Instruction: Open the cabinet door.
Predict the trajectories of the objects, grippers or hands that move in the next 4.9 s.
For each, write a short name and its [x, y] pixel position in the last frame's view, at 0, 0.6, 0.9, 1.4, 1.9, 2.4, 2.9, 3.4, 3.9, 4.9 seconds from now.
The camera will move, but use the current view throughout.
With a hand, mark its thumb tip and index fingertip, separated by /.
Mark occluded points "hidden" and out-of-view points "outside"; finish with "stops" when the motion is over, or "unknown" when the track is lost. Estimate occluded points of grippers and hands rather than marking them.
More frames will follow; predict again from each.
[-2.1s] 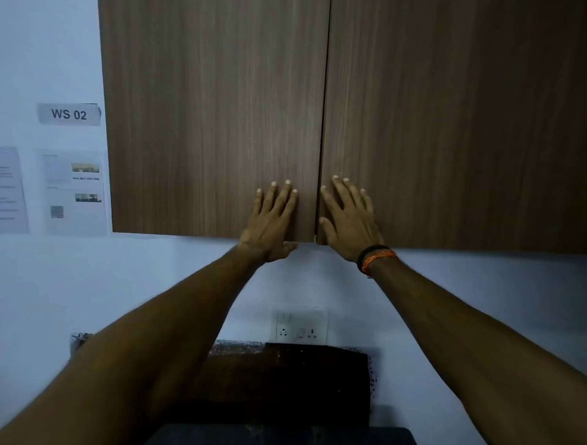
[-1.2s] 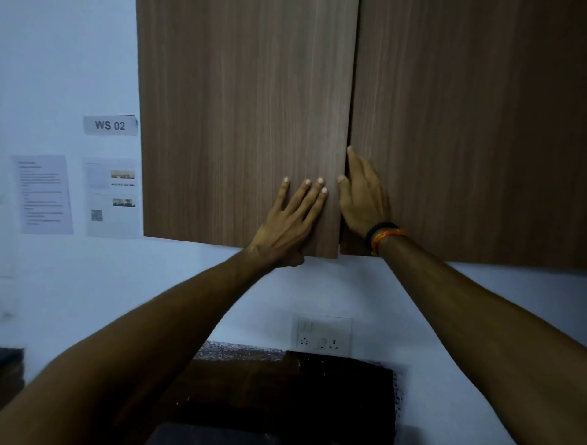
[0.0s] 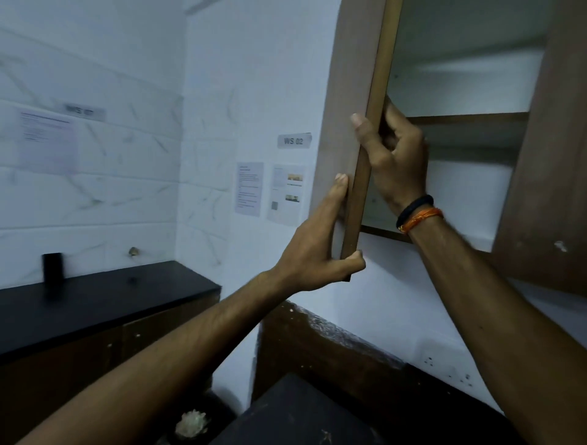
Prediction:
wooden cabinet door, left-hinged: [353, 128] [287, 108] [266, 107] [246, 99] [245, 104] [324, 165] stops
wooden cabinet door, right-hinged: [550, 156] [550, 156] [550, 156] [550, 156] [550, 156] [550, 156] [550, 156] [550, 156] outside outside
left hand: [358, 250]/[342, 178] [232, 219]/[218, 164] [218, 216]/[181, 159] [179, 223]/[173, 163] [184, 220]/[184, 164] [282, 227]/[288, 189] [396, 253]/[400, 217] [488, 253]/[477, 221] [519, 244]/[508, 244] outside
right hand: [358, 116]/[362, 103] [213, 121]/[252, 78] [205, 132]/[215, 90] [203, 166]/[201, 124] [224, 175]/[212, 134] [325, 181]/[318, 156] [455, 199]/[452, 172] [529, 212]/[540, 169] [518, 197]/[553, 159] outside

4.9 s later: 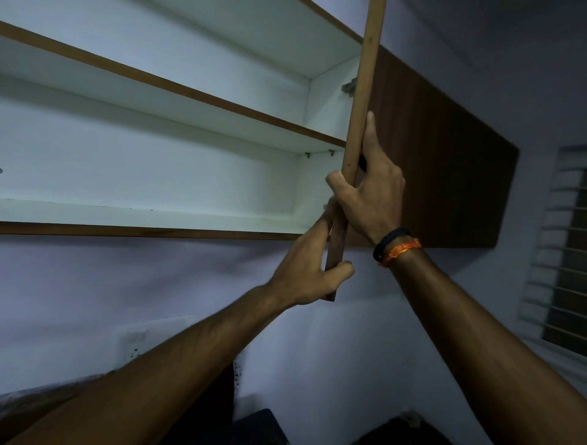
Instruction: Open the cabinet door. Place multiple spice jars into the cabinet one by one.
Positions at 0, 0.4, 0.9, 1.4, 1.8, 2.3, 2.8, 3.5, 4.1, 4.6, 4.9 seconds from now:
wooden cabinet door, right-hinged: [356, 138] [407, 139] [443, 144] [453, 149] [456, 154] [457, 161] [341, 240] stops
left hand: [351, 263]/[342, 201] [429, 283]/[390, 201] [486, 301]/[458, 221] [488, 310]/[486, 242] [472, 314]/[485, 253] [451, 307]/[472, 251] [336, 311]/[344, 265] [168, 411]/[163, 355] outside outside outside
right hand: [334, 168]/[376, 111] [405, 178]/[440, 123] [488, 190]/[538, 145] [521, 222]/[523, 181] [508, 237]/[522, 194] [490, 236]/[505, 194] [382, 266]/[378, 234] [221, 369]/[212, 340] outside outside outside

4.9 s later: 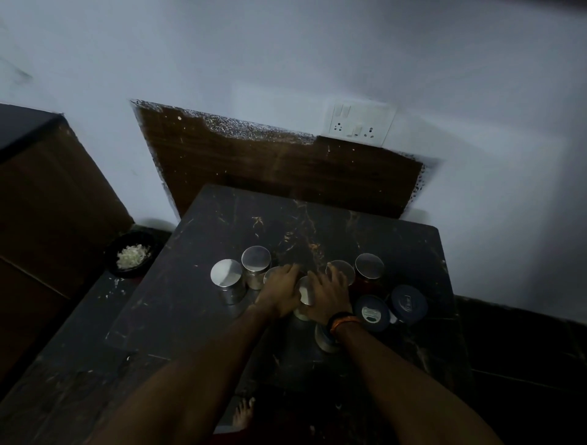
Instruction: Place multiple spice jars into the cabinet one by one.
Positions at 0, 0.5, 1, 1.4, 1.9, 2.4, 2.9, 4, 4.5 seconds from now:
steel-lidded glass jar of green fennel: [305, 297] [309, 284] [323, 223] [333, 186] [354, 143] [373, 53] outside outside outside
left hand: [303, 287]/[304, 270] [290, 254]/[301, 242] [301, 218]/[319, 225] [315, 196]/[324, 190] [337, 165]/[334, 138] [364, 98]/[353, 35] outside outside outside
right hand: [296, 305]/[310, 273] [303, 286]/[313, 255] [325, 223]/[333, 183] [348, 172]/[354, 148] [361, 115]/[366, 109] [387, 7]/outside outside outside outside

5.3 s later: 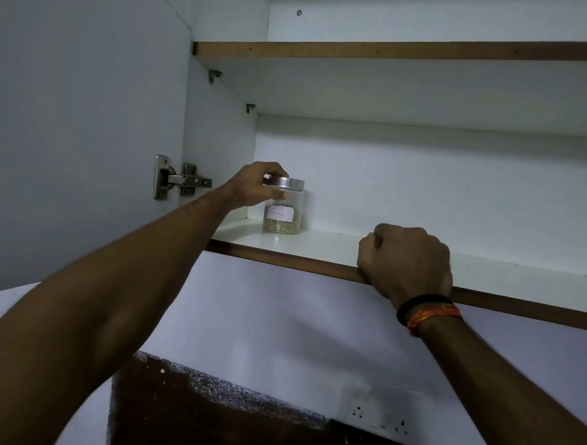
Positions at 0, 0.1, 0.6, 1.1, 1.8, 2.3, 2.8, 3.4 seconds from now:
steel-lidded glass jar of green fennel: [283, 206] [281, 205] [276, 203] [273, 199] stops
left hand: [284, 196]/[285, 182] [282, 197]/[281, 183] [277, 196]/[274, 184] [277, 192]/[270, 158] [299, 318]/[305, 304] outside outside outside
right hand: [378, 239]/[386, 257] [378, 237]/[385, 256] [376, 235]/[381, 251] [378, 238]/[385, 256] [352, 293]/[358, 265] outside outside outside

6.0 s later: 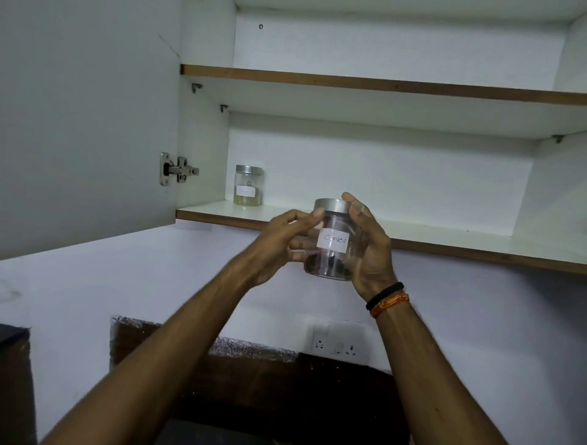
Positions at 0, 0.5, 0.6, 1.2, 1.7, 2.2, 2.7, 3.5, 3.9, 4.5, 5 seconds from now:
steel-lidded glass jar of dark cloves: [332, 239] [321, 199] [315, 194] [290, 192] [283, 191] [277, 190] stops
left hand: [324, 214]/[320, 224] [323, 180]/[325, 167] [317, 177]/[319, 163] [292, 179]/[294, 168] [284, 179]/[284, 167] [278, 180]/[279, 170] [276, 180]/[276, 172] [284, 185]/[282, 171] [280, 252]/[281, 237] outside outside

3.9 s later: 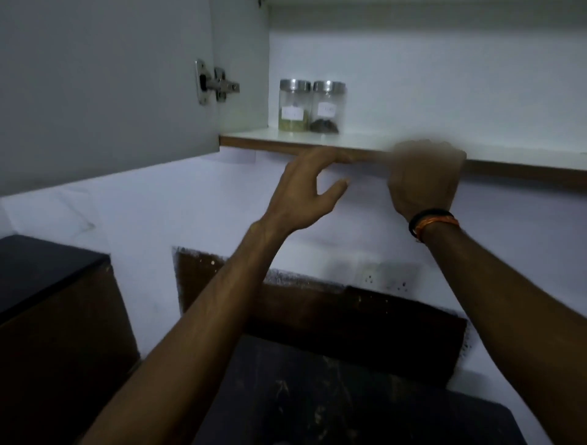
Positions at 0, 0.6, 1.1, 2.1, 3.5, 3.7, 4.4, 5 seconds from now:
steel-lidded glass jar of cinnamon: hidden outside outside outside [482, 165] [489, 151] [472, 110] [437, 90]
left hand: [345, 180]/[345, 162] [279, 428]/[281, 413] outside [282, 421]/[303, 423] [450, 205]/[433, 152] [472, 188]/[436, 130] [453, 75]/[434, 97] [439, 50]/[437, 57]
right hand: [405, 149]/[410, 152] [302, 411]/[300, 379] outside/[284, 442] [298, 443]/[302, 378] [526, 106]/[454, 119] [531, 91]/[459, 110] [495, 52]/[449, 83] [460, 34]/[437, 51]

